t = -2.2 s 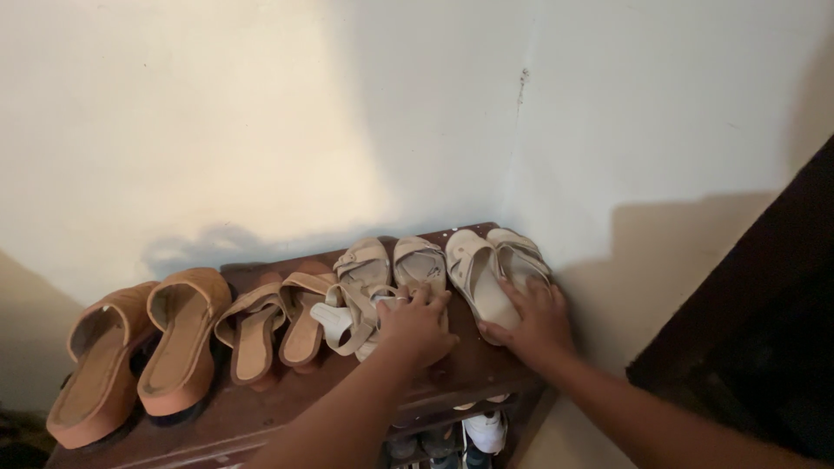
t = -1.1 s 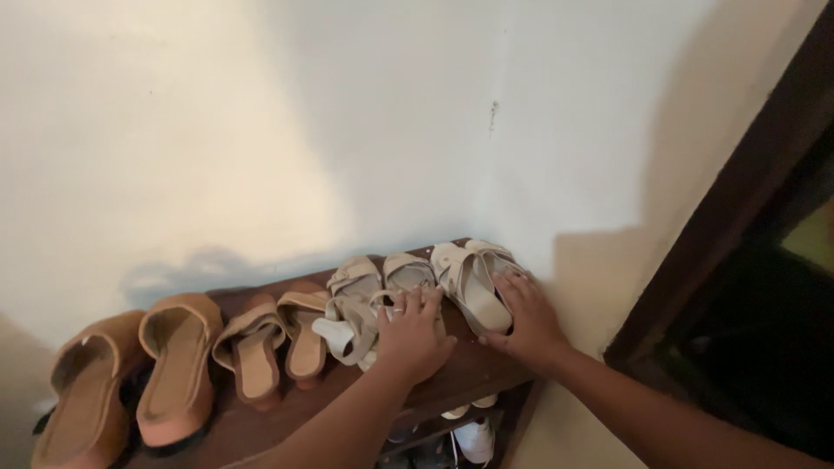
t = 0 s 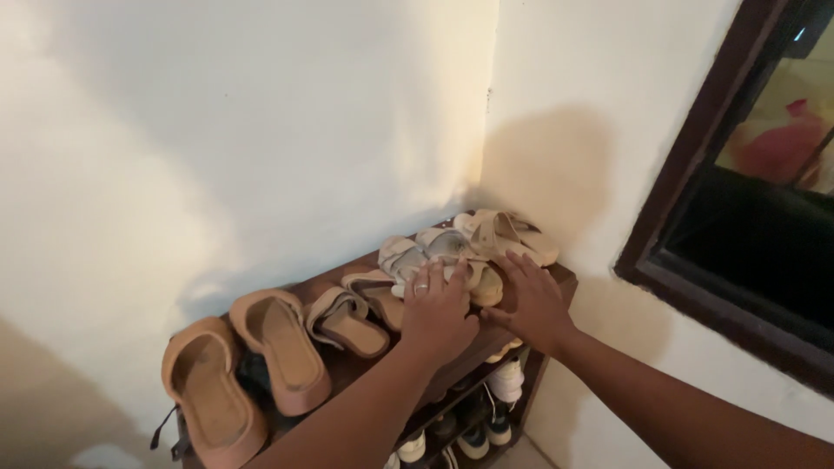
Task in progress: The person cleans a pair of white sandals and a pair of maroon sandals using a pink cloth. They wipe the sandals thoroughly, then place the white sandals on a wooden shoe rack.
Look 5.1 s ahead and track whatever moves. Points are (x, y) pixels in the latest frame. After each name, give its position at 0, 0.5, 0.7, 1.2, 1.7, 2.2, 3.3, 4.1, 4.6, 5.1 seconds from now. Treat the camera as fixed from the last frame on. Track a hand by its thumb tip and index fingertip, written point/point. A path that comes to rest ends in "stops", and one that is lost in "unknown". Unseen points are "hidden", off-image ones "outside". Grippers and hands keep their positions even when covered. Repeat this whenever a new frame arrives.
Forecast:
left hand: (472, 319)/(459, 259) (500, 342)/(478, 279) (530, 364)/(521, 297) outside/(695, 399) outside outside outside outside outside outside
right hand: (483, 314)/(500, 256) (512, 340)/(532, 277) (554, 362)/(584, 300) outside/(791, 430) outside outside outside outside outside outside

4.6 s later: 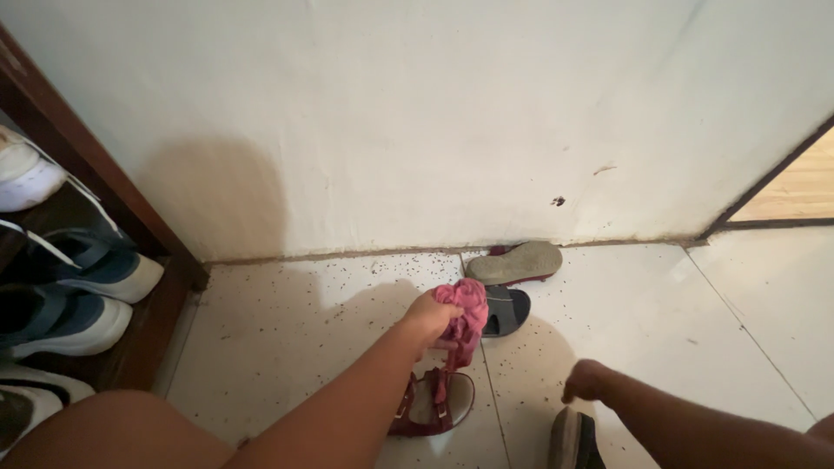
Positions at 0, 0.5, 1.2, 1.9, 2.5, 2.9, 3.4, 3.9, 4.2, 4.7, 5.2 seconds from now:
pink cloth: (464, 317) (446, 325) (389, 311) (372, 323) (370, 308) (373, 237) (507, 236) (398, 403) outside (440, 272) (585, 346)
maroon sandal: (430, 404) (430, 404) (430, 404) (416, 411) (418, 421) (454, 352) (525, 295) (528, 332) (520, 342) (486, 240) (532, 180)
black slide sandal: (575, 440) (564, 433) (494, 353) (519, 351) stops
left hand: (460, 310)/(457, 299) (443, 312)/(439, 302) (383, 309)/(377, 301) (368, 305)/(363, 291) (366, 280)/(373, 259) (362, 201)/(366, 181) (498, 180)/(479, 137) (427, 204)/(422, 239) (399, 246)/(407, 251) (440, 214)/(389, 178) (528, 251)/(501, 225)
right hand: (564, 403)/(571, 397) (555, 422)/(551, 398) (470, 371)/(448, 360) (442, 431)/(407, 419) (445, 427)/(444, 410) (446, 309)/(436, 301) (508, 164)/(480, 181) (517, 238)/(465, 253) (502, 239)/(457, 254) (484, 215)/(463, 243) (531, 188)/(490, 183)

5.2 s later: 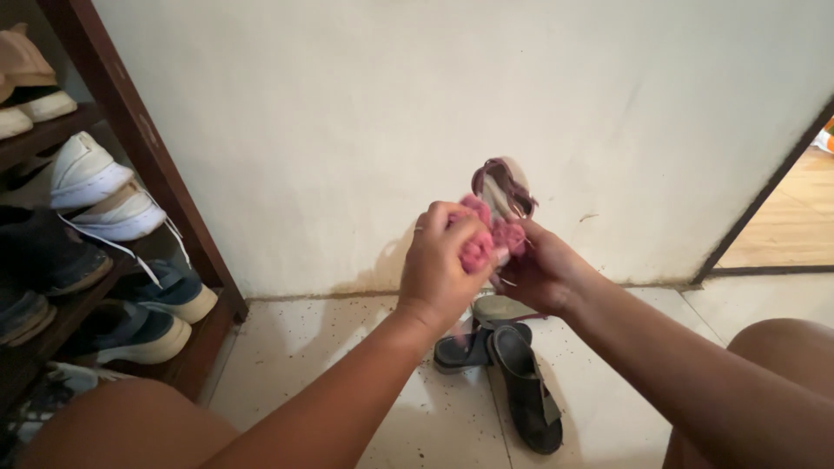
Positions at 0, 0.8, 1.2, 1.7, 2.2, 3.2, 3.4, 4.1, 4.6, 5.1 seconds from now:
pink cloth: (485, 237) (483, 237) (438, 224) (522, 265) (522, 265) (361, 173) (362, 153) (410, 214) (393, 223) (371, 208)
maroon sandal: (504, 208) (472, 202) (450, 223) (493, 197) (501, 201) (439, 243) (437, 255) (447, 269) (440, 282) (435, 273)
left hand: (501, 255)/(481, 236) (515, 277)/(500, 240) (481, 246)/(466, 235) (515, 267)/(521, 254) (514, 273)/(522, 247) (356, 161)/(348, 158) (362, 162)/(358, 154) (408, 235)/(414, 212) (425, 225)/(403, 221) (370, 179)/(365, 185)
right hand: (509, 218)/(480, 217) (516, 219)/(498, 230) (491, 238)/(479, 249) (535, 210)/(522, 226) (532, 223)/(519, 234) (483, 248)/(469, 258) (482, 252)/(470, 252) (480, 257)/(472, 257) (478, 268)/(469, 268) (476, 261)/(464, 263)

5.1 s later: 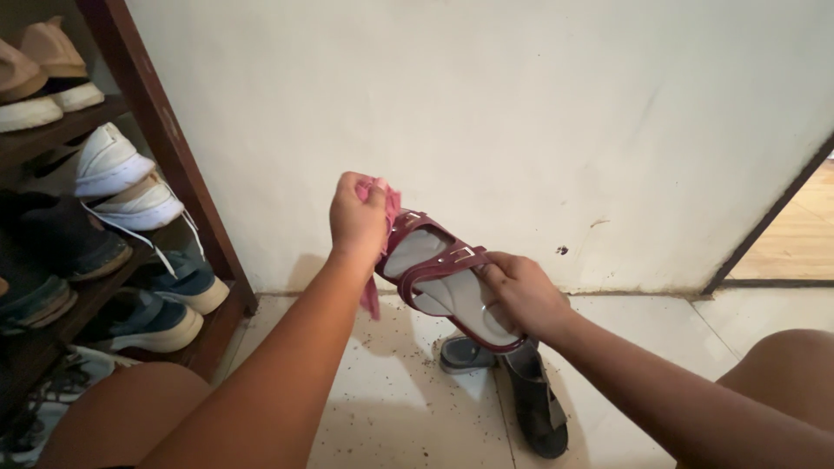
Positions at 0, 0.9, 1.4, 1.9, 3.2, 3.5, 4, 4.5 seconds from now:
pink cloth: (382, 206) (420, 212) (467, 244) (490, 226) (518, 233) (470, 222) (421, 180) (384, 174)
maroon sandal: (443, 274) (447, 266) (449, 267) (456, 238) (511, 207) (502, 215) (475, 230) (457, 247)
left hand: (382, 177)/(377, 183) (424, 210)/(426, 203) (471, 235)/(469, 228) (498, 243)/(496, 214) (511, 244)/(513, 222) (473, 201)/(472, 196) (422, 180)/(423, 169) (383, 180)/(385, 177)
right hand: (485, 262)/(473, 264) (486, 266)/(480, 249) (493, 263)/(495, 217) (508, 238)/(511, 213) (541, 232)/(518, 229) (527, 227)/(509, 236) (495, 245)/(472, 254) (498, 237)/(482, 238)

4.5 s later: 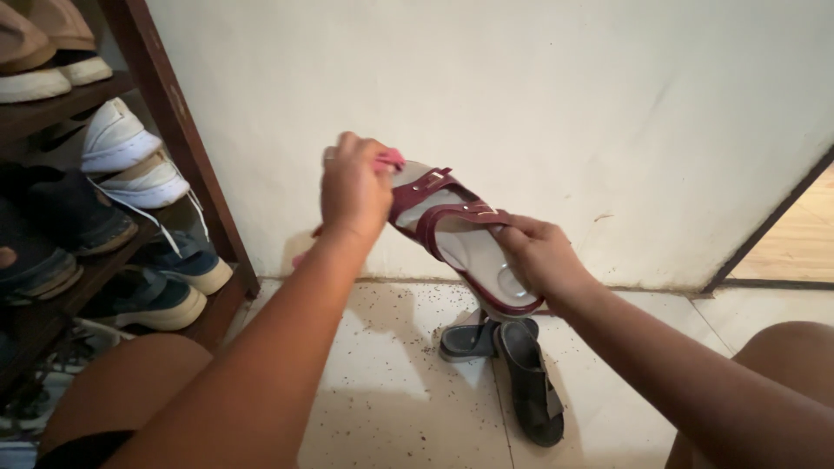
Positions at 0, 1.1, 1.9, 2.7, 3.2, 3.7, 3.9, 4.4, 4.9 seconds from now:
pink cloth: (388, 162) (395, 209) (438, 210) (415, 268) (424, 198) (458, 137) (480, 128) (526, 247) (478, 233)
maroon sandal: (459, 237) (479, 228) (463, 244) (452, 245) (462, 249) (474, 265) (477, 276) (482, 231) (468, 238)
left hand: (386, 167)/(389, 164) (404, 154)/(392, 150) (492, 224)/(438, 210) (456, 179)/(440, 207) (423, 137)/(416, 156) (434, 62)/(435, 89) (446, 54)/(459, 74) (523, 280)/(515, 262) (489, 250)/(476, 244)
right hand: (499, 227)/(484, 228) (518, 217)/(504, 218) (493, 227)/(488, 225) (485, 229)/(478, 245) (477, 224)/(467, 248) (496, 247)/(484, 266) (504, 264)/(497, 281) (519, 248)/(506, 259) (503, 241)/(499, 248)

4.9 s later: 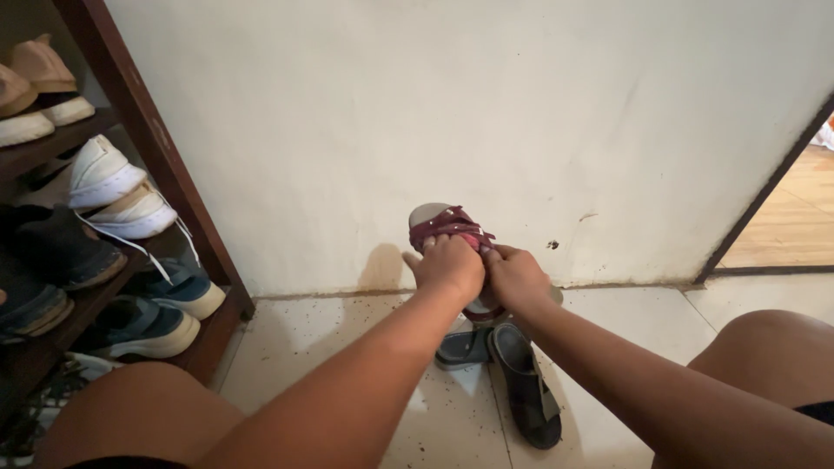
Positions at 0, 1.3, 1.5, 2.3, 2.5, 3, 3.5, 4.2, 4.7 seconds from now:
pink cloth: (461, 241) (417, 244) (411, 276) (428, 323) (428, 325) (435, 374) (425, 353) (406, 246) (406, 219)
maroon sandal: (452, 248) (436, 237) (428, 267) (443, 305) (441, 303) (449, 337) stops
maroon sandal: (513, 302) (513, 302) (513, 302) (519, 302) (518, 302) (513, 301) (505, 268) (454, 206) (415, 244)
left hand: (474, 258)/(461, 252) (429, 240)/(415, 236) (416, 267)/(411, 268) (433, 314)/(430, 317) (434, 316)/(433, 323) (445, 357)/(440, 360) (440, 317)/(437, 325) (438, 197)/(434, 203) (428, 222)/(411, 212)
right hand: (486, 248)/(484, 255) (461, 236)/(461, 240) (468, 266)/(466, 273) (482, 323)/(481, 298) (479, 325)/(481, 298) (498, 329)/(492, 293) (504, 287)/(518, 254) (464, 244)/(476, 184) (497, 230)/(479, 249)

